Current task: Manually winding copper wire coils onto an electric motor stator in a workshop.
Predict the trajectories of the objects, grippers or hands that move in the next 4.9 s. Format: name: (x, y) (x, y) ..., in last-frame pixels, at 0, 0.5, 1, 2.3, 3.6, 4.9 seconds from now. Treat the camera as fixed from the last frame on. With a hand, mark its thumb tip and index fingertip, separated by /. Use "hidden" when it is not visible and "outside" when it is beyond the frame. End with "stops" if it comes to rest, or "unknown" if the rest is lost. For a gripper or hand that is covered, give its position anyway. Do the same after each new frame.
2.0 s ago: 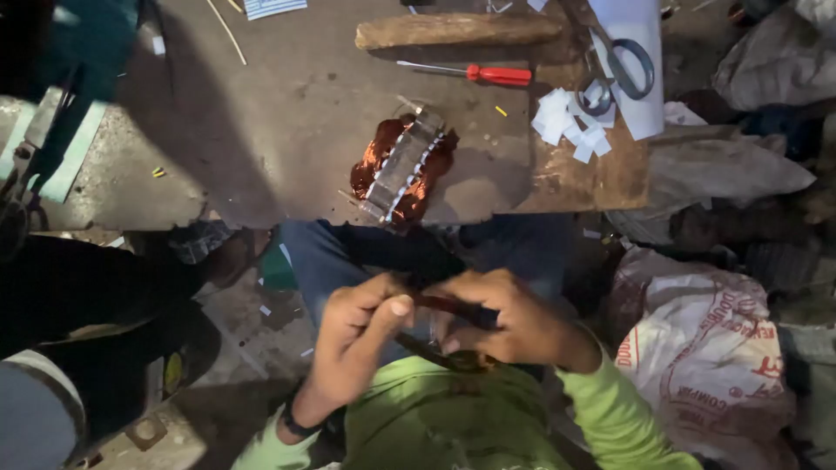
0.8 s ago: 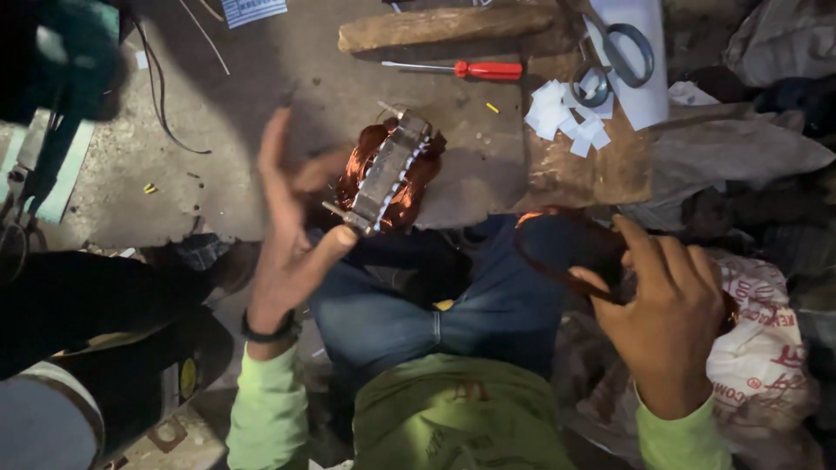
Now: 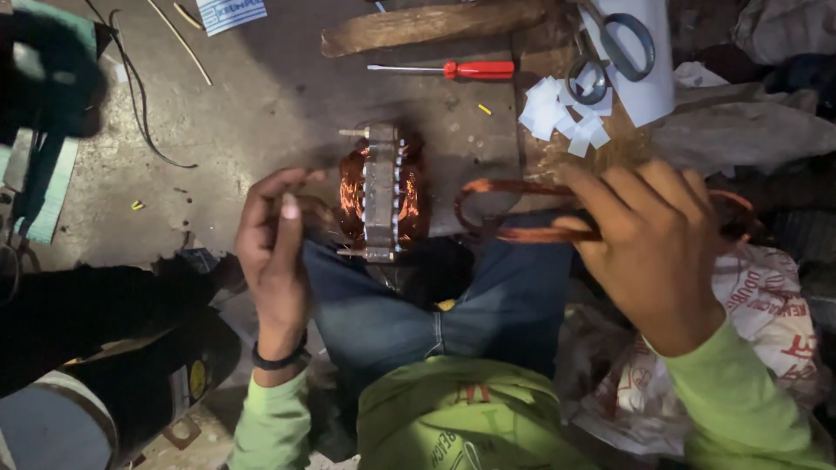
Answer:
motor stator with copper windings: (381, 192) (381, 192) (381, 192) (379, 207) (382, 211) (385, 204)
loose copper wire coil: (594, 213) (504, 178) (451, 184) (447, 187) (466, 188) (462, 233)
left hand: (286, 201)/(293, 170) (259, 181)/(283, 158) (308, 244)/(337, 190) (326, 237)/(325, 226) (330, 239)/(339, 221) (390, 274)/(370, 220)
right hand: (557, 226)/(572, 172) (423, 208)/(448, 133) (420, 214)/(430, 110) (442, 218)/(438, 194) (444, 218)/(435, 203) (610, 219)/(596, 197)

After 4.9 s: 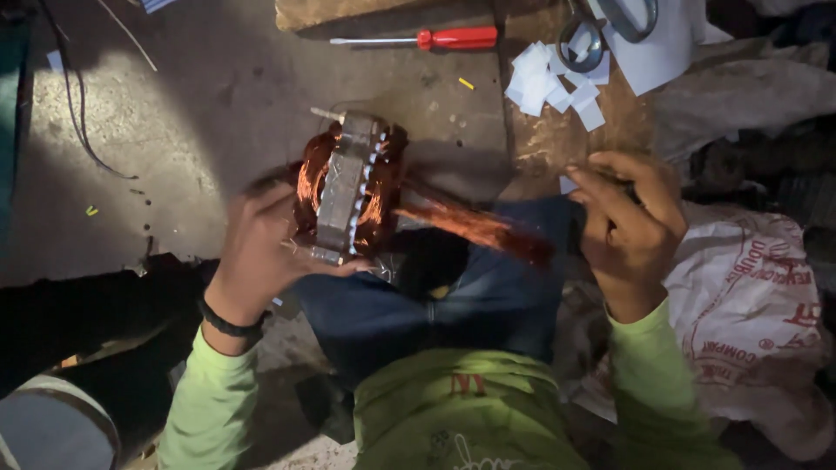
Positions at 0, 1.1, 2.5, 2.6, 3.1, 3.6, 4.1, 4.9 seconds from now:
motor stator with copper windings: (347, 187) (336, 194) (331, 192) (335, 193) (338, 195) (338, 194) (331, 192) (331, 192)
loose copper wire coil: (438, 213) (438, 178) (436, 167) (433, 165) (438, 160) (438, 176) (433, 198) (402, 215)
left hand: (364, 260)/(337, 204) (366, 267)/(335, 198) (367, 258)/(320, 208) (364, 259)/(320, 204) (348, 243)/(316, 200) (358, 250)/(324, 190) (361, 292)/(264, 230) (165, 173)/(198, 152)
right hand: (595, 189)/(577, 165) (406, 207)/(386, 180) (390, 203)/(384, 184) (402, 199)/(391, 178) (413, 191)/(395, 172) (431, 217)/(389, 196) (427, 271)/(415, 262) (423, 189)/(407, 178)

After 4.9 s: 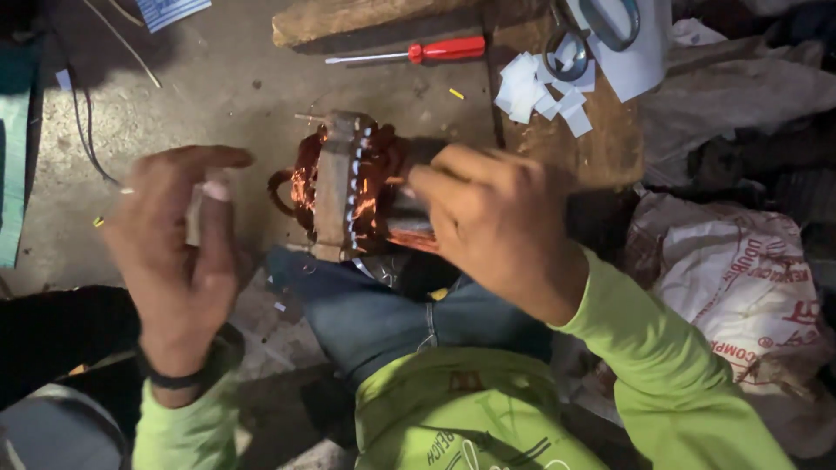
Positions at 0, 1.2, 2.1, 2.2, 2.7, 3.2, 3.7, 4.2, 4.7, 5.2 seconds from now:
motor stator with copper windings: (340, 187) (339, 208) (344, 191) (344, 190) (346, 194) (345, 188) (353, 193) (349, 176) (360, 171) (311, 193)
loose copper wire coil: (411, 215) (399, 232) (399, 232) (402, 232) (402, 241) (404, 236) (412, 239) (424, 244) stops
small white insulation paper piece: hidden hidden hidden hidden hidden hidden (581, 123) (581, 123) (570, 195) (529, 225)
left hand: (184, 176)/(215, 155) (295, 256)/(297, 243) (309, 259)/(328, 213) (285, 270)/(320, 215) (284, 229)/(292, 243) (297, 234)/(303, 217) (292, 297)/(301, 265) (312, 240)/(305, 206) (334, 228)/(292, 240) (325, 242)/(326, 209)
right hand: (431, 191)/(417, 180) (405, 230)/(398, 207) (398, 218)/(387, 204) (404, 221)/(388, 206) (397, 220)/(391, 205) (403, 210)/(390, 190) (404, 210)/(394, 198) (567, 167)/(589, 124) (594, 189)/(582, 184) (546, 208)/(536, 194)

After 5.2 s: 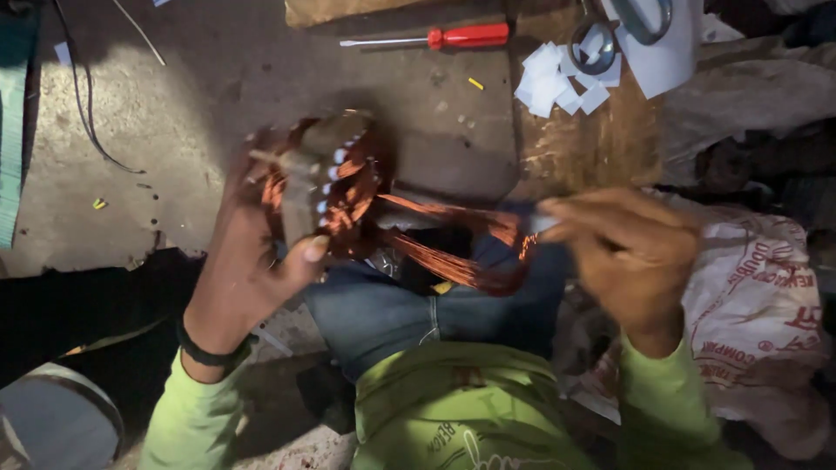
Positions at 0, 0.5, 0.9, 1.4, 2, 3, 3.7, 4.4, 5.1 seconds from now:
motor stator with copper windings: (320, 183) (325, 201) (328, 199) (330, 197) (331, 198) (318, 208) (297, 135) (302, 174) (340, 194)
loose copper wire coil: (438, 238) (401, 237) (384, 243) (385, 247) (388, 248) (403, 284) (405, 224) (428, 220) (473, 205)
small white insulation paper piece: (543, 223) (413, 233) hidden hidden hidden hidden hidden hidden hidden
left hand: (333, 234)/(333, 199) (334, 258)/(347, 201) (341, 257)/(348, 209) (346, 263)/(350, 221) (350, 258)/(351, 216) (338, 223)/(269, 133) (272, 130)/(185, 68) (299, 173)/(235, 114) (342, 263)/(225, 158)
right hand: (561, 206)/(551, 192) (434, 243)/(430, 213) (393, 212)/(383, 195) (389, 211)/(382, 199) (393, 182)/(405, 163) (419, 256)/(374, 214) (511, 231)/(480, 250) (534, 257)/(531, 276) (598, 223)/(572, 237)

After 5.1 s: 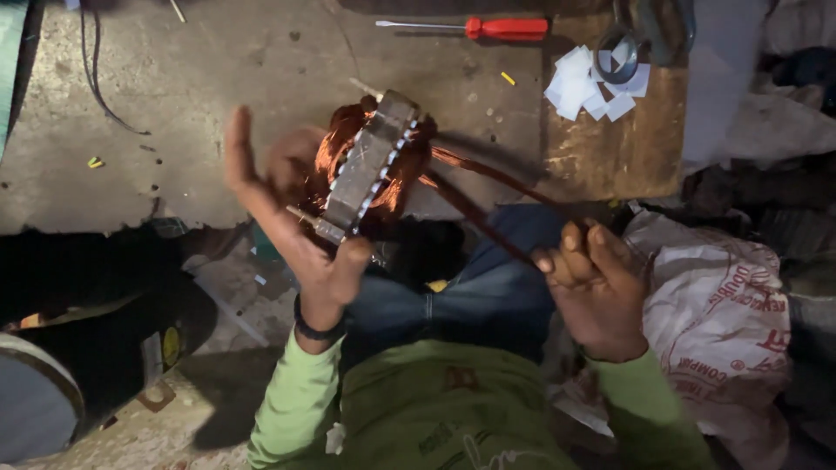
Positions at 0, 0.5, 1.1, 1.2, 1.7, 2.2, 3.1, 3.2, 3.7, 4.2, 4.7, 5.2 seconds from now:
motor stator with copper windings: (370, 167) (371, 168) (371, 168) (371, 168) (371, 168) (371, 168) (383, 172) (385, 172) (393, 176) (387, 179) (385, 177) (378, 175)
loose copper wire coil: (481, 200) (488, 202) (496, 224) (497, 219) (462, 187) (453, 199) (437, 161) (439, 161) (438, 169) (468, 180) (466, 147) (463, 157)
left hand: (370, 234)/(250, 119) (429, 321)/(399, 325) (498, 292)/(508, 280) (512, 300)/(509, 281) (447, 216)/(467, 199) (424, 236)/(446, 184) (251, 219)/(267, 167) (250, 177)/(274, 170) (368, 210)/(409, 188) (340, 215)/(388, 201) (338, 200)/(357, 188) (335, 199)/(333, 173)
right hand: (600, 227)/(574, 239) (594, 257)/(574, 271) (566, 334)/(550, 313) (572, 335)/(558, 315) (463, 195)/(488, 173) (443, 220)/(419, 147) (442, 165)/(402, 99) (437, 157)/(397, 96) (427, 160)/(390, 124) (497, 252)/(461, 204) (456, 173)/(449, 160) (463, 176)/(459, 172)

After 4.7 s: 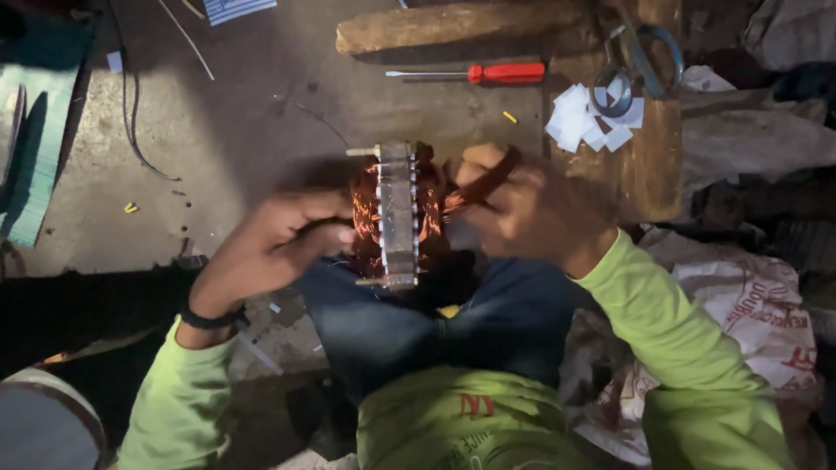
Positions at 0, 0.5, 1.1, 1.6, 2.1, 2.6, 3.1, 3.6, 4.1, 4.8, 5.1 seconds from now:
motor stator with copper windings: (397, 215) (391, 214) (378, 223) (382, 217) (377, 217) (371, 218) (392, 221) (369, 224) (414, 226) (376, 222) (368, 223)
loose copper wire coil: (474, 187) (472, 195) (468, 204) (473, 201) (470, 200) (464, 203) (481, 204) (460, 211) (492, 207) (474, 211) (464, 214)
left hand: (353, 240)/(371, 229) (351, 240)/(349, 217) (362, 231)/(358, 207) (351, 229)/(359, 207) (344, 245)/(359, 220) (332, 242)/(352, 220) (351, 225)/(362, 214) (354, 244)/(370, 209) (363, 223)/(367, 209) (360, 241)/(379, 208) (359, 244)/(380, 205)
right hand: (466, 211)/(458, 199) (472, 212)/(468, 208) (453, 216)/(449, 207) (446, 230)/(455, 216) (451, 239)/(449, 227) (445, 236)/(440, 219) (460, 230)/(458, 226) (443, 236)/(441, 219) (468, 234)/(456, 220) (445, 239)/(447, 224) (453, 245)/(446, 238)

